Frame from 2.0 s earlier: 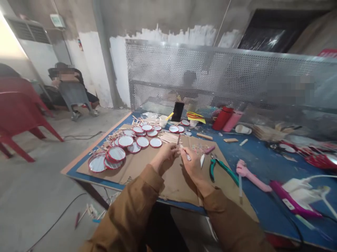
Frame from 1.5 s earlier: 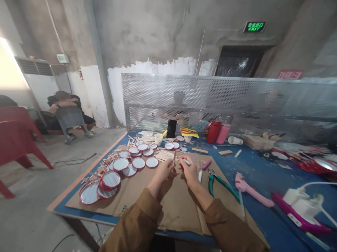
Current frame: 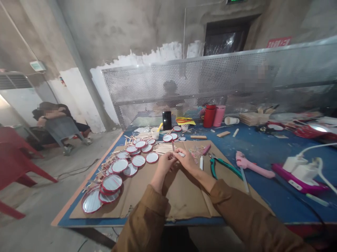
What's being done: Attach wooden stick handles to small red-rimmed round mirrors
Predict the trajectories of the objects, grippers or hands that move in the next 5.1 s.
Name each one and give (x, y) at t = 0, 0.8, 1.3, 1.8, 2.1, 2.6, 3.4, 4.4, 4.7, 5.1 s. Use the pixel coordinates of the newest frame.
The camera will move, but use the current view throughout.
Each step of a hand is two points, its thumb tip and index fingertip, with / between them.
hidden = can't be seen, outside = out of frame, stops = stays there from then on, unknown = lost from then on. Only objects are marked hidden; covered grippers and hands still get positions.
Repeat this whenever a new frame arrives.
right hand: (175, 153)/(174, 155) (175, 154)/(175, 156) (179, 149)/(177, 151) (181, 151)/(180, 150) (180, 152)/(180, 152) (180, 153)/(179, 153) (181, 151)/(181, 152) (180, 151)/(180, 151) (179, 152)/(178, 152) (181, 150)/(181, 150)

